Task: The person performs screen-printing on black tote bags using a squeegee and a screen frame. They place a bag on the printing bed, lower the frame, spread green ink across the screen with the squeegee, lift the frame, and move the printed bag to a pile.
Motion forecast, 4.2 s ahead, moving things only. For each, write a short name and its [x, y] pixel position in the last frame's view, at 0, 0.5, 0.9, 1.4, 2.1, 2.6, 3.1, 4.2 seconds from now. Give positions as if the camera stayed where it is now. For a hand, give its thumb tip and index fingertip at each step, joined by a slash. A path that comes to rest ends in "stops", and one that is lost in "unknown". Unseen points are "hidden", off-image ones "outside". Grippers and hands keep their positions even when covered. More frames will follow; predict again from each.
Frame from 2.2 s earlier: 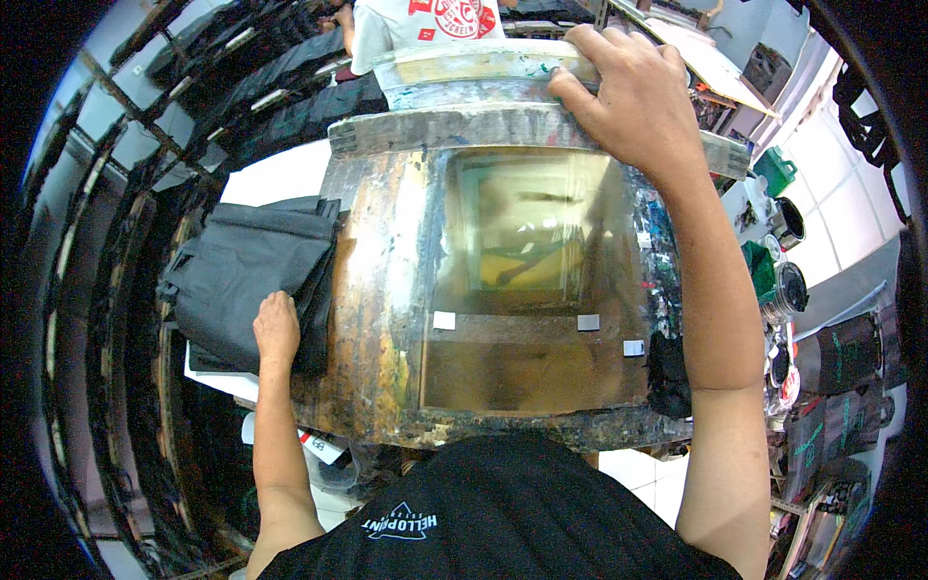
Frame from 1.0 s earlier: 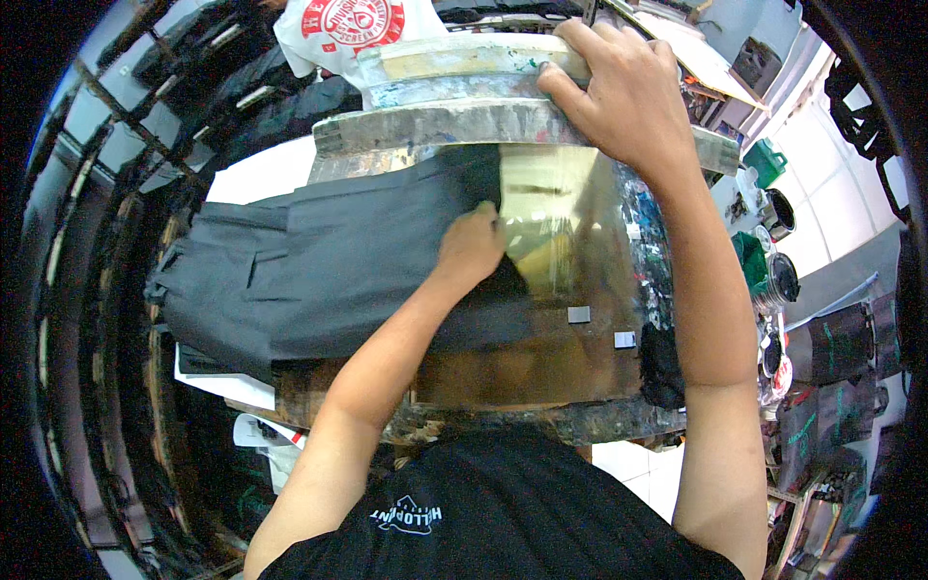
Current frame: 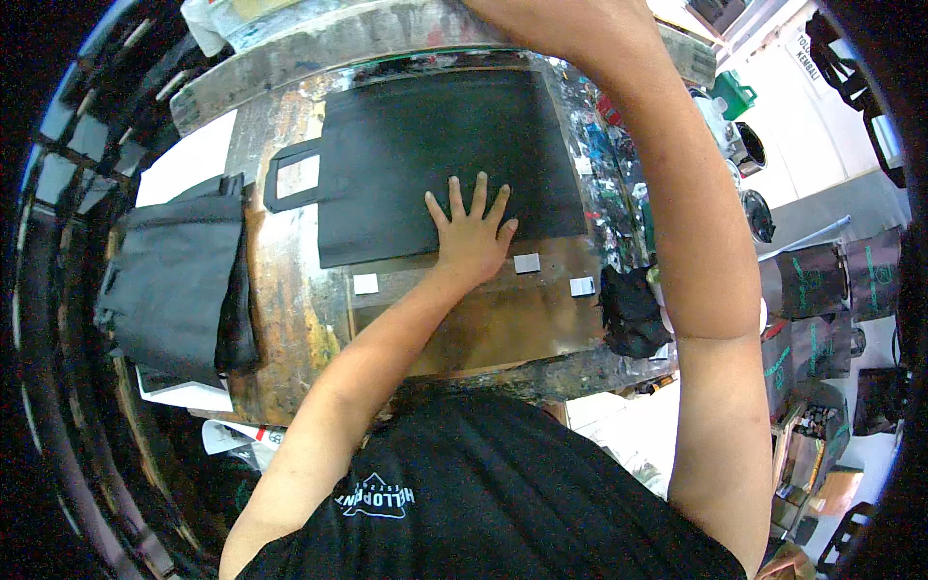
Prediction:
wooden squeegee: [268, 12] [243, 26] [391, 96] [428, 241] [414, 70] [421, 64] [435, 130] [435, 265]
screen frame with green ink: [435, 32] [432, 34] [404, 148] [449, 163] [454, 183] [448, 169] [448, 169] [449, 159]
black tote bag: [442, 167] [453, 173] [294, 183] stops
left hand: [510, 223]/[503, 187] [511, 236]/[497, 192] [327, 220]/[284, 178] [390, 312]/[331, 270] [386, 326]/[335, 286] [416, 85]/[384, 46] [425, 140]/[387, 136] [370, 316]/[327, 284]
right hand: outside outside [479, 114]/[490, 47] [498, 259]/[487, 211] [467, 80]/[456, 44] [467, 69]/[456, 46] [478, 138]/[472, 115] [472, 283]/[487, 244]

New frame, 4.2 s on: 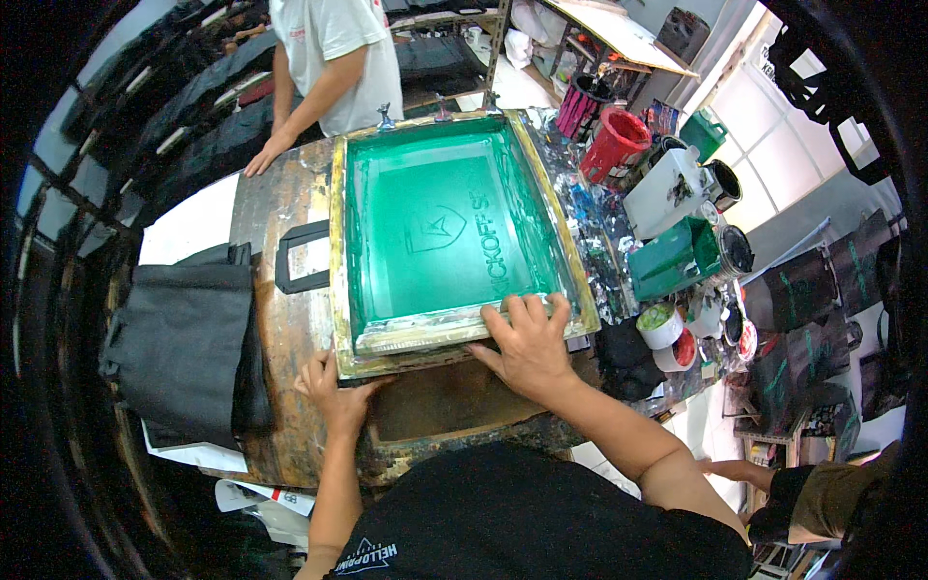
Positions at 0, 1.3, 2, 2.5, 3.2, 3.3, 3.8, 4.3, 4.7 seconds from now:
wooden squeegee: [442, 332] [372, 34] [374, 44] [374, 45] [339, 59] [330, 60] [286, 72] [431, 257] [426, 285]
screen frame with green ink: [447, 229] [394, 98] [405, 99] [412, 98] [441, 103] [456, 97] [427, 108] [440, 234] [444, 239]
black tote bag: [302, 258] [271, 242] [152, 185] [152, 185] hidden hidden hidden hidden hidden
black tote bag: [181, 345] [181, 345] [183, 343] [178, 342] [413, 245] [438, 232] [444, 244] [304, 253] [304, 253]
left hand: [381, 380]/[337, 351] [161, 258]/[156, 244] [241, 380]/[221, 383] [229, 335]/[220, 333] [463, 310]/[455, 273] [483, 304]/[475, 265] [490, 295]/[459, 250] [390, 363]/[344, 328] [397, 383]/[341, 338]
right hand: [477, 346]/[488, 310] [449, 19]/[460, 4] [446, 27]/[502, 23] [430, 28]/[488, 14] outside outside outside/[462, 22] [492, 278]/[494, 227] [483, 294]/[473, 256]

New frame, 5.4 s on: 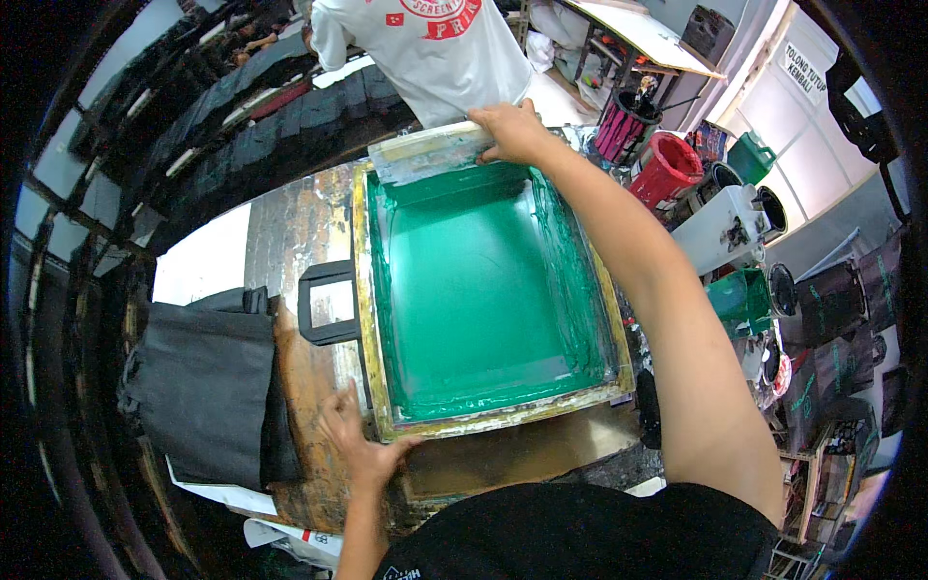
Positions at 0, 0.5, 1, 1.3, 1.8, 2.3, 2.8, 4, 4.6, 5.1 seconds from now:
wooden squeegee: [438, 151] [457, 159] [492, 339] [494, 369] [482, 408] [368, 163] [376, 97] [404, 94] [359, 117] [333, 109]
screen frame with green ink: [486, 287] [480, 281] [480, 281] [480, 281] [489, 287] [479, 196] [462, 154] [462, 158] [459, 155] [467, 146]
black tote bag: [328, 302] [328, 302] [328, 302] [328, 302] [328, 302] [328, 302] [369, 294] [257, 273] stops
black tote bag: [203, 389] [203, 389] [203, 389] [203, 389] [203, 389] [203, 389] [203, 389] [222, 402] [390, 345] [474, 269]
left hand: [424, 432]/[351, 377] [459, 170]/[420, 159] [488, 352]/[444, 350] [494, 396]/[454, 374] [413, 429]/[362, 402] [386, 373]/[334, 339] [212, 296]/[215, 275] [294, 386]/[288, 378] [482, 366]/[450, 324] [552, 326]/[526, 269]
right hand: [486, 165]/[475, 119] [497, 175]/[488, 145] [545, 335]/[531, 316] [553, 367]/[538, 345] [520, 426]/[550, 383] [477, 108]/[574, 126] [461, 23]/[561, 65] [501, 66]/[573, 51] [443, 25]/[533, 55] outside/[549, 63]

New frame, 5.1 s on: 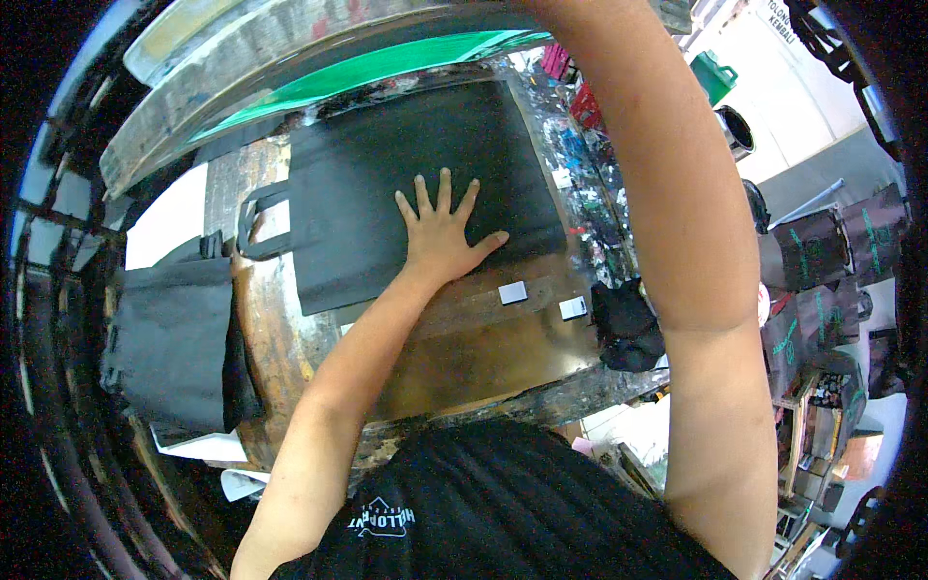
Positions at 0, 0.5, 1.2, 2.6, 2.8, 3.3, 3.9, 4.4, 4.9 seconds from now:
wooden squeegee: [218, 20] [242, 21] [416, 278] [431, 267] [438, 287] [423, 148] [386, 103] [396, 78] [408, 80]
screen frame with green ink: [377, 52] [388, 56] [426, 193] [429, 195] [429, 196] [440, 204] [439, 215] [427, 197] [427, 197]
black tote bag: [420, 188] [266, 229] stops
left hand: [499, 238]/[470, 182] [454, 224]/[402, 173] [386, 348]/[319, 309] [381, 352]/[316, 314] [381, 352]/[316, 317] [384, 370]/[321, 330] [382, 370]/[328, 335] [355, 187]/[299, 133] [405, 85]/[365, 85]
right hand: outside outside [482, 289]/[477, 241] [496, 277]/[491, 226] [501, 278]/[497, 245] [473, 141]/[466, 108] [437, 90]/[415, 60] [452, 73]/[438, 47] [455, 91]/[439, 62]

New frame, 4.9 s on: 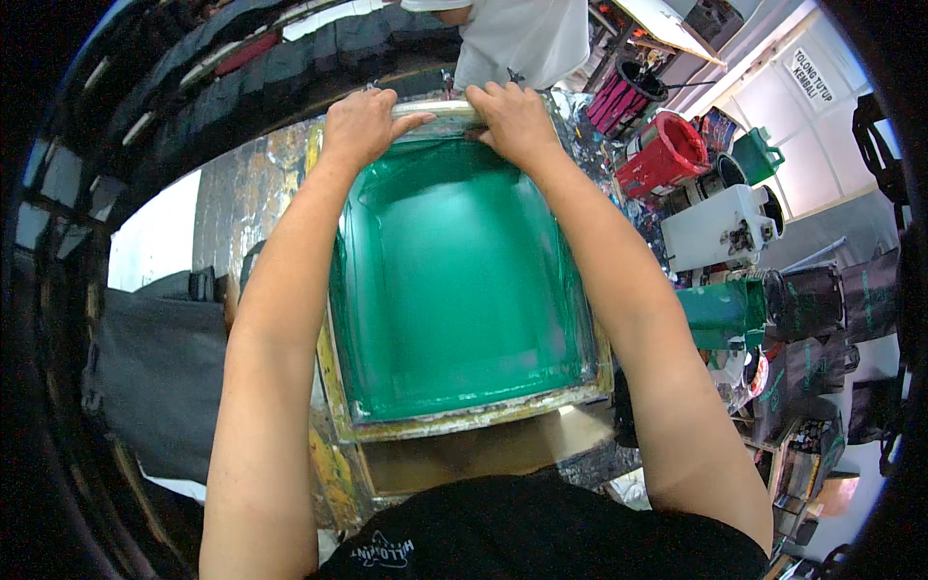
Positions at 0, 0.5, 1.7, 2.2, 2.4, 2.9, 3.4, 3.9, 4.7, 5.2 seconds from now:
wooden squeegee: [432, 116] [442, 308] [444, 417] [246, 165] [247, 73] [272, 4] outside outside [291, 26] [291, 22]
screen frame with green ink: [452, 273] [452, 273] [451, 287] [456, 188] [459, 143] [404, 102] [413, 91] [411, 84] [421, 108] [419, 107]
black tote bag: [251, 264] [251, 264] [251, 264] [251, 264] [462, 267] [296, 311] hidden hidden hidden hidden
black tote bag: [162, 380] [162, 380] [162, 380] [162, 380] [162, 380] [162, 380] [162, 380] [162, 380] [155, 371] [126, 374]
left hand: [430, 123]/[382, 116] [439, 324]/[381, 319] [354, 433]/[298, 403] [344, 363]/[282, 332] [333, 350]/[298, 314] [130, 297]/[117, 271] [140, 389]/[124, 387] [232, 394]/[206, 398] [172, 368]/[165, 378] [121, 357]/[122, 374]
right hand: [483, 133]/[470, 99] [505, 302]/[492, 281] [510, 420]/[509, 377] [522, 15]/[602, 65] outside/[608, 5] outside outside outside outside outside/[598, 10]

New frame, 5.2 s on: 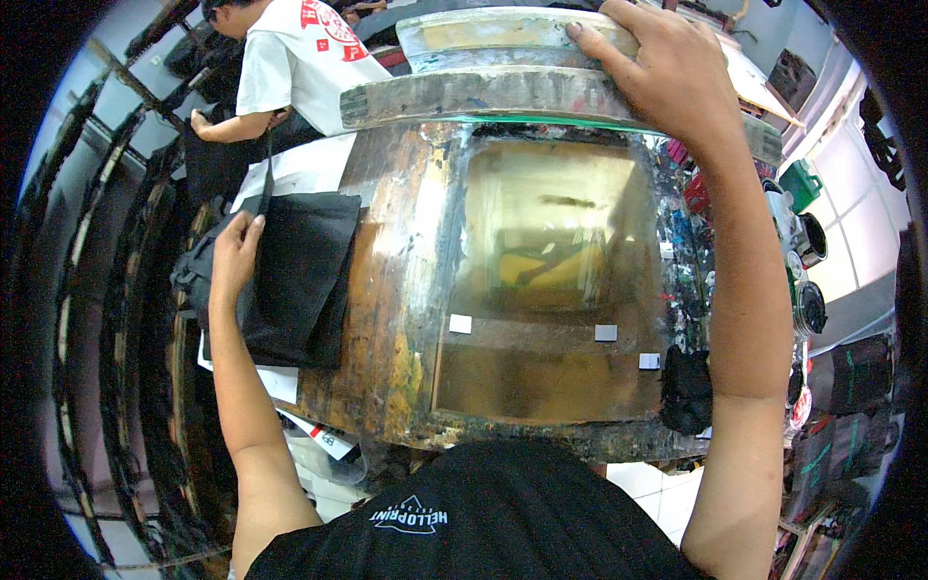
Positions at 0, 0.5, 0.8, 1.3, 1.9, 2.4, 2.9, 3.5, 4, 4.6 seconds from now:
wooden squeegee: [515, 38] [519, 42] [486, 34] [468, 35] [498, 51] [533, 264] [529, 299] [528, 151] [532, 118] [536, 137]
screen frame with green ink: [551, 101] [554, 106] [557, 95] [555, 99] [553, 105] [542, 208] [540, 223] [538, 225] [551, 222] [551, 222]
black tote bag: [239, 254] [447, 258] [480, 259] [546, 228] [410, 217] stops
left hand: [264, 216]/[254, 232] [549, 245]/[538, 236] [536, 328]/[521, 279] [593, 301]/[588, 245] [570, 271]/[534, 204] [473, 326]/[438, 281] [476, 353]/[430, 299] [470, 363]/[428, 309] [467, 339]/[424, 274] [527, 141]/[496, 132]
right hand: [577, 24]/[628, 51] [587, 27]/[633, 52] [580, 5]/[617, 35] [588, 9]/[624, 41] [572, 23]/[617, 44] [603, 287]/[602, 243] [587, 322]/[586, 285] [573, 176]/[569, 140] [577, 137]/[574, 103] [573, 150]/[563, 127]

